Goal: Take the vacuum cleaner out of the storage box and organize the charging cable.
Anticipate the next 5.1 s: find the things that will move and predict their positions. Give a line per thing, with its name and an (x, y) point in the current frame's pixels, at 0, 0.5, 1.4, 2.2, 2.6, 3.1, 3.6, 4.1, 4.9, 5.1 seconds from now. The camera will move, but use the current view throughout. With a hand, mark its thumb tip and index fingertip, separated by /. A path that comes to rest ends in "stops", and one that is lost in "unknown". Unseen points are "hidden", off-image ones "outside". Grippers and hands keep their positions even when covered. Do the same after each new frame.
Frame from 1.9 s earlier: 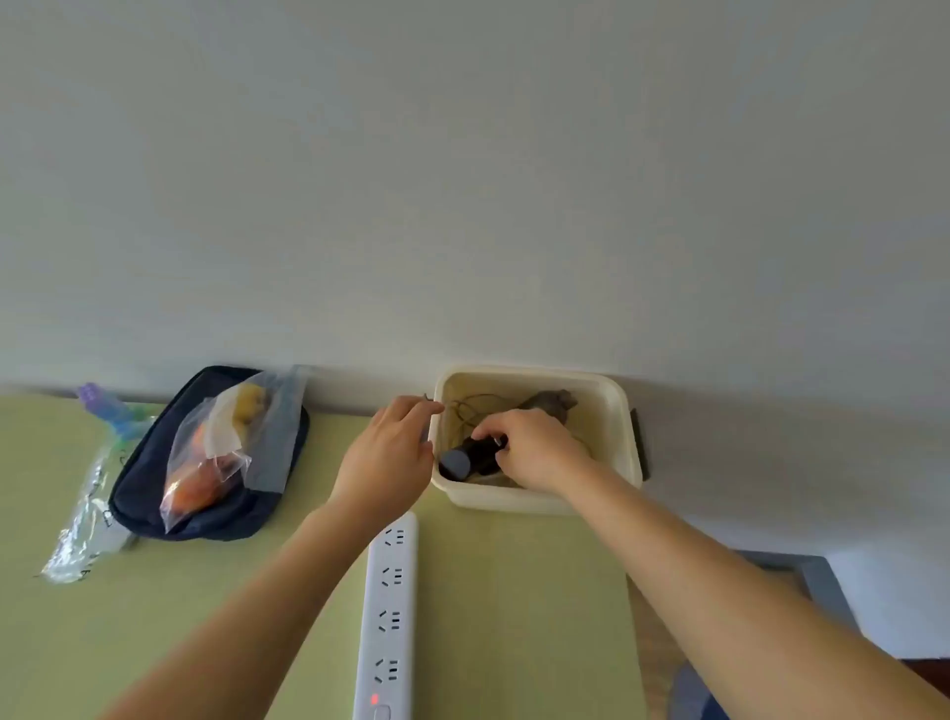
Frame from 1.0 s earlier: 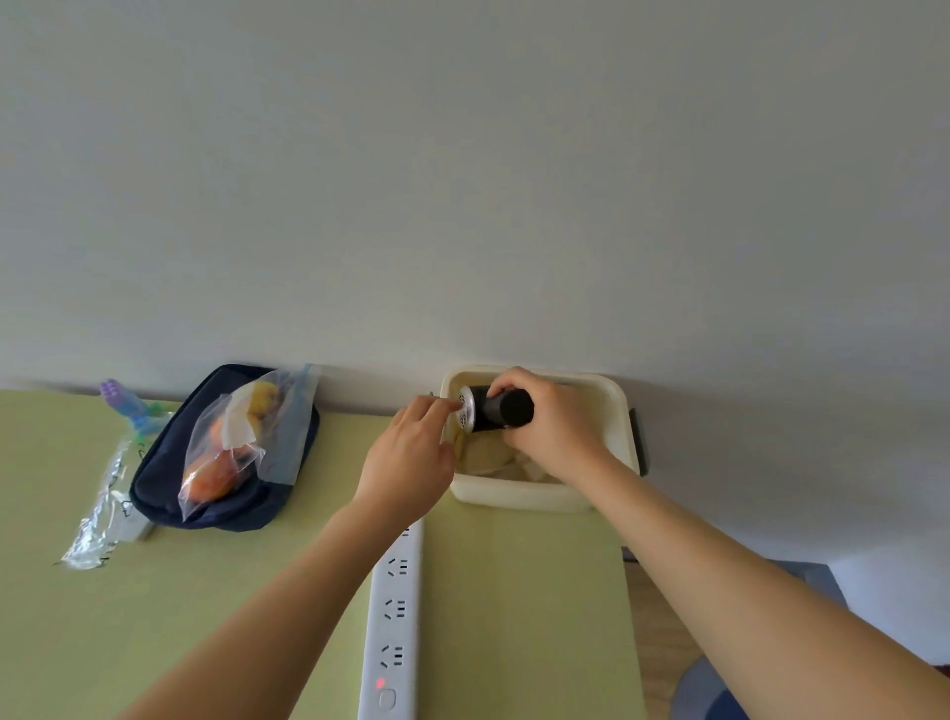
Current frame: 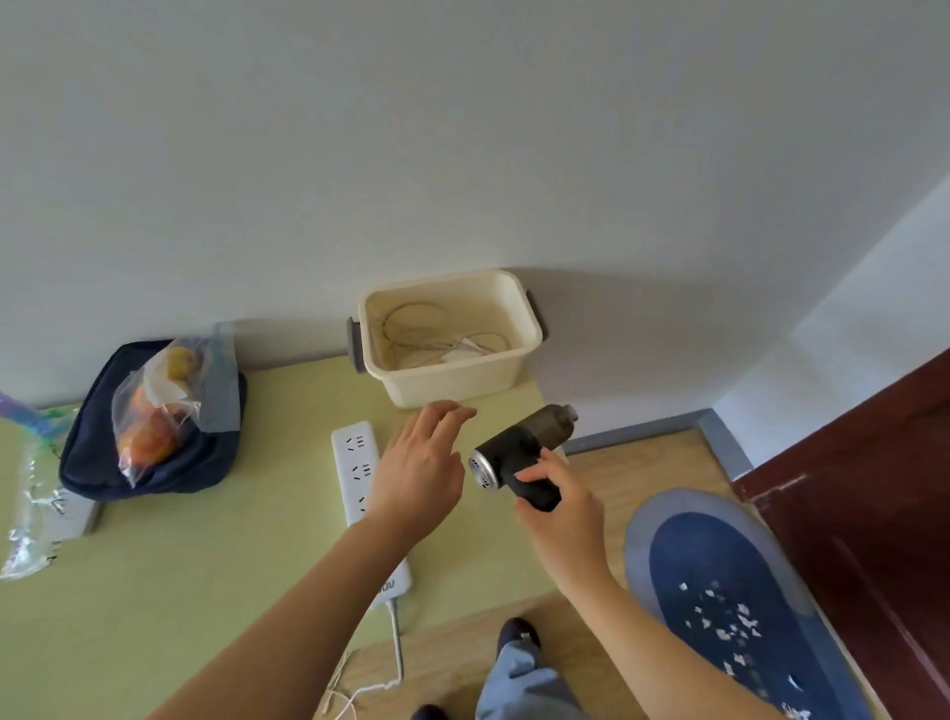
black handheld vacuum cleaner: (520, 447) (503, 452) (506, 462) stops
white charging cable with plug adapter: (445, 340) (445, 340) (445, 340) (440, 322) (450, 296) (461, 260) (463, 281) (457, 172) (440, 350) (434, 351)
left hand: (446, 463)/(468, 415) (447, 465)/(473, 426) (440, 345)/(450, 320) (410, 338)/(423, 317) (405, 286)/(410, 278) (431, 260)/(431, 248) (466, 238)/(448, 231) (379, 154)/(357, 146) (382, 293)/(364, 296) (391, 300)/(371, 304)
right hand: (522, 505)/(517, 481) (508, 510)/(509, 472) (496, 315)/(488, 311) (460, 374)/(465, 350) (465, 339)/(470, 304) (481, 282)/(469, 226) (505, 260)/(478, 172) outside (480, 283)/(471, 263) (480, 305)/(479, 285)

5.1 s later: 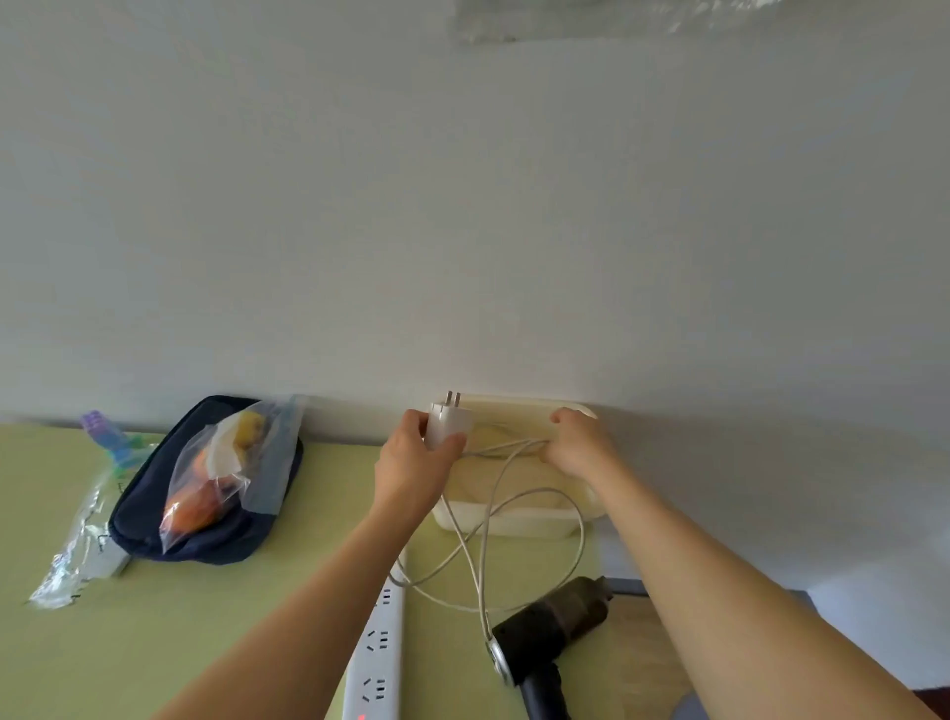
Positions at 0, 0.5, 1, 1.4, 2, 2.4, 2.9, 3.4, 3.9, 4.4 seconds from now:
white charging cable with plug adapter: (487, 512) (481, 544) (493, 539) (495, 524) (513, 463) (568, 471) (445, 635) (428, 629) (435, 608) (437, 602)
left hand: (457, 431)/(436, 429) (469, 440)/(447, 437) (465, 441)/(445, 441) (465, 436)/(447, 437) (458, 408)/(431, 389) (466, 433)/(438, 411) (379, 548)/(364, 524) (358, 577)/(351, 545) (372, 548)/(355, 542) (361, 530)/(387, 516)
right hand: (550, 446)/(554, 419) (524, 502)/(537, 445) (545, 477)/(540, 473) (543, 451)/(537, 452) (577, 366)/(575, 337) (775, 394)/(774, 369) (564, 587)/(557, 546) (537, 607)/(534, 601) (532, 608)/(528, 597) (528, 581)/(521, 575)

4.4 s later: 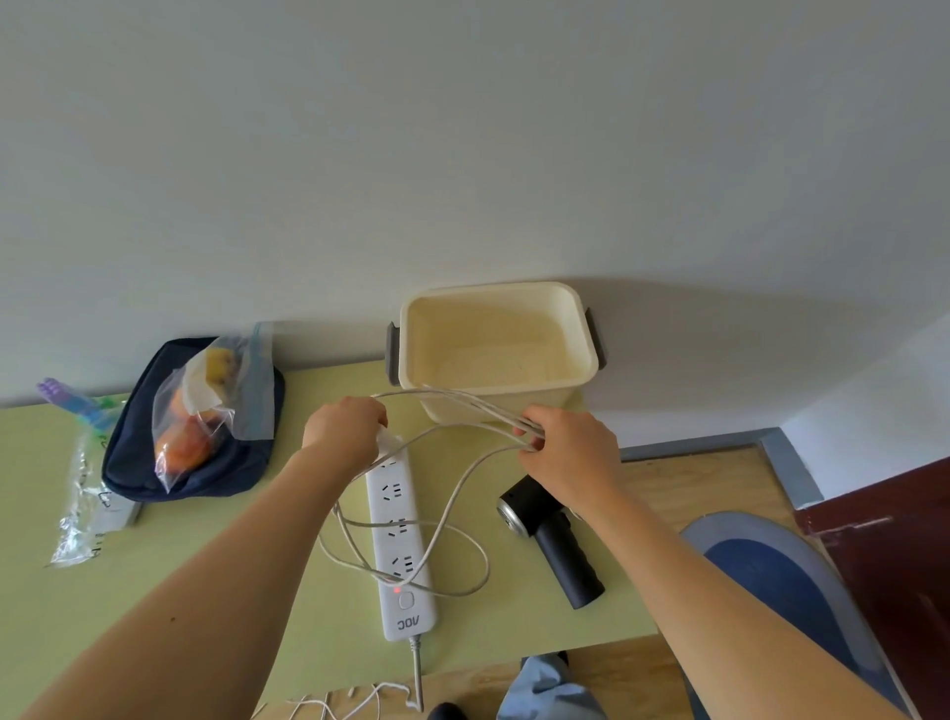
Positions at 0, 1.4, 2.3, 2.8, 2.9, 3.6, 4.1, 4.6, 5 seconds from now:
white charging cable with plug adapter: (445, 482) (456, 505) (436, 513) (457, 516) (465, 519) (483, 495) (446, 475) (411, 534) (433, 566)
left hand: (359, 436)/(382, 420) (380, 393)/(374, 397) (343, 310)/(359, 334) (393, 368)/(403, 350) (396, 381)/(403, 369) (411, 368)/(408, 376) (415, 322)/(415, 341) (397, 332)/(404, 371) (431, 435)/(432, 445)
right hand: (526, 444)/(519, 441) (471, 387)/(477, 400) (520, 250)/(492, 272) (508, 274)/(507, 320) (520, 308)/(520, 337) (539, 335)/(539, 311) (461, 352)/(455, 325) (447, 378)/(442, 406) (524, 426)/(512, 456)

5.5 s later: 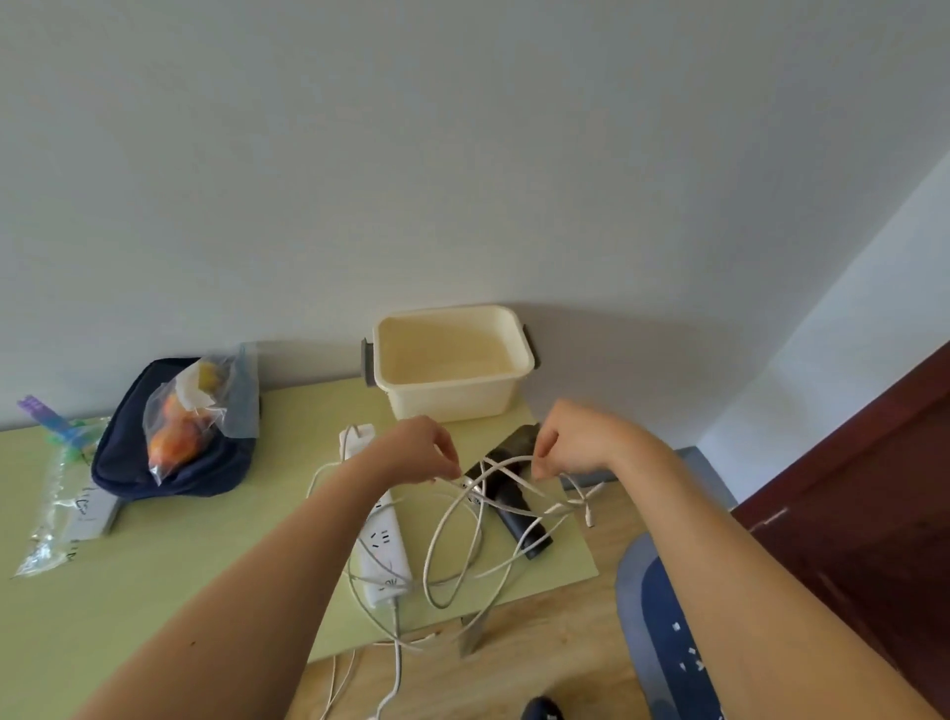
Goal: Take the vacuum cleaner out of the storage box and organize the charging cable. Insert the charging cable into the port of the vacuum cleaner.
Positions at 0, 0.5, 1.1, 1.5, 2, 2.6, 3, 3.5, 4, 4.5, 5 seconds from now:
black handheld vacuum cleaner: (502, 475) (502, 475) (510, 471) (517, 457) (523, 373) (515, 370) (522, 347) (523, 339) (539, 340) (555, 347) (564, 345)
white charging cable with plug adapter: (468, 512) (503, 544) (539, 549) (530, 559) (528, 540) (531, 542) (526, 542) (533, 548) (544, 543) (554, 544) (559, 545)
left hand: (457, 469)/(456, 468) (488, 463)/(489, 453) (518, 486)/(485, 462) (520, 479)/(496, 454) (539, 398)/(524, 380) (529, 400)/(528, 366) (539, 362)/(541, 351) (540, 358)/(542, 355) (555, 366)/(558, 359) (572, 375)/(577, 369) (585, 373)/(587, 368)
right hand: (528, 473)/(526, 470) (624, 494)/(634, 508) (649, 462)/(637, 451) (634, 443)/(599, 418) (568, 406)/(563, 453) (573, 433)/(570, 441) (568, 417)/(572, 391) (620, 380)/(629, 415) (595, 379)/(584, 389) (612, 393)/(610, 409) (627, 394)/(624, 409)

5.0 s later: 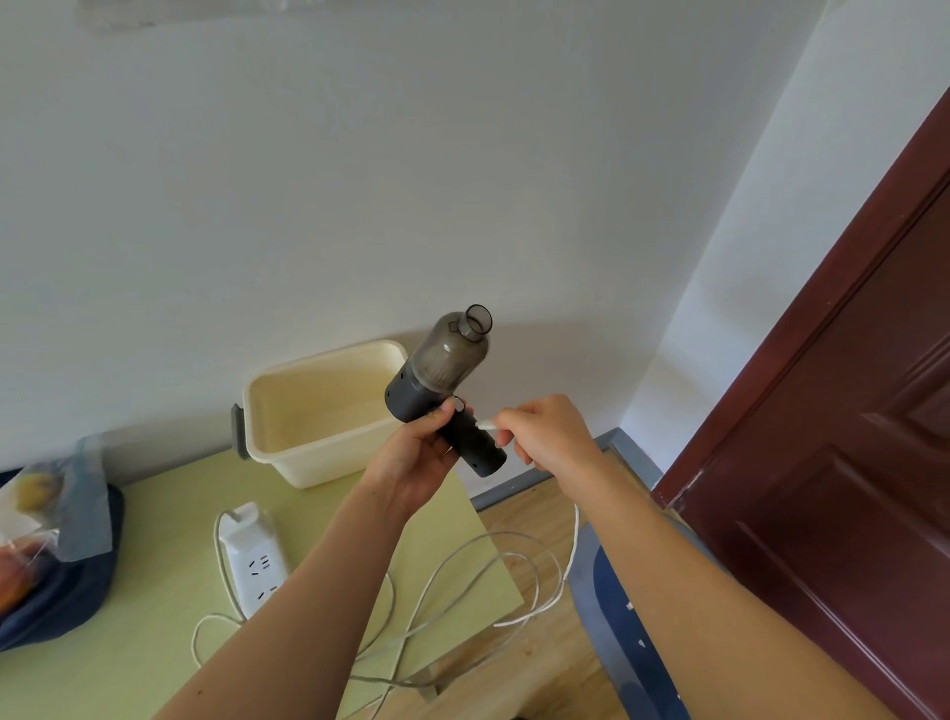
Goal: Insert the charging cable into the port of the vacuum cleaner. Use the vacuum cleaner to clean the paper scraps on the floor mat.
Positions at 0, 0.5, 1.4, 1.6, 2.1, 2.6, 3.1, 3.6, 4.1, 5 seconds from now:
black handheld vacuum cleaner: (432, 384) (444, 383) (470, 390) (486, 387) (529, 397) (635, 482) (791, 554) outside outside outside
white charging cable with plug adapter: (453, 604) (454, 606) (460, 606) (463, 604) (479, 592) (511, 626) (579, 638) (788, 667) (841, 690) outside
left hand: (459, 409)/(461, 402) (468, 410)/(470, 401) (489, 420)/(489, 409) (501, 420)/(499, 405) (533, 458)/(524, 427) (629, 525)/(611, 477) (701, 542)/(695, 510) (840, 577)/(853, 567) (838, 546)/(849, 547) (758, 682)/(772, 659)
right hand: (502, 423)/(500, 442) (507, 421)/(503, 440) (513, 438)/(513, 451) (523, 433)/(523, 449) (568, 427)/(567, 452) (606, 496)/(606, 492) (753, 560)/(753, 562) outside outside outside

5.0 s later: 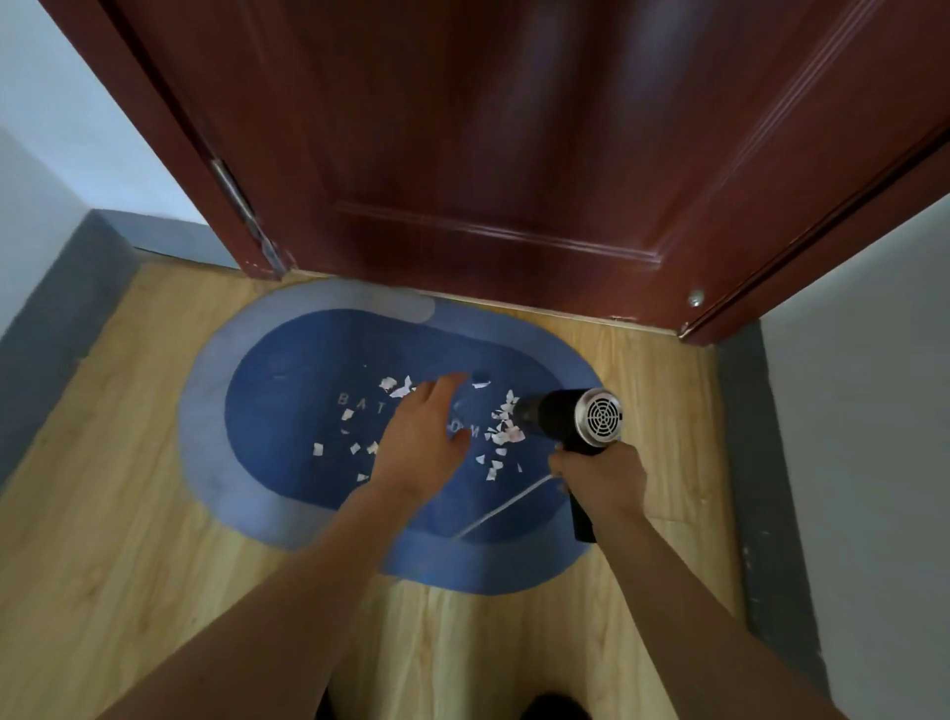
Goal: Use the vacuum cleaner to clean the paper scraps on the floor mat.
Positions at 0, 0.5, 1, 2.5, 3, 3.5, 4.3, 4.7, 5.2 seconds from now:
black handheld vacuum cleaner: (572, 422) (543, 447) (487, 428) (455, 456) (520, 479) (513, 478) (507, 473) (500, 461) (487, 450)
white charging cable with plug adapter: (502, 509) (444, 546) (385, 535) (372, 561) (422, 568) (410, 571) (397, 564) (390, 563) (387, 557)
left hand: (465, 425)/(462, 371) (430, 411)/(434, 368) (397, 396)/(400, 362) unknown
right hand: (553, 458)/(564, 463) (525, 474)/(535, 483) (476, 465)/(480, 471) (439, 490)/(446, 495) (496, 504)/(499, 514) (490, 506)/(493, 511) (482, 503)/(481, 507) (478, 488)/(479, 491) (467, 479)/(468, 484)

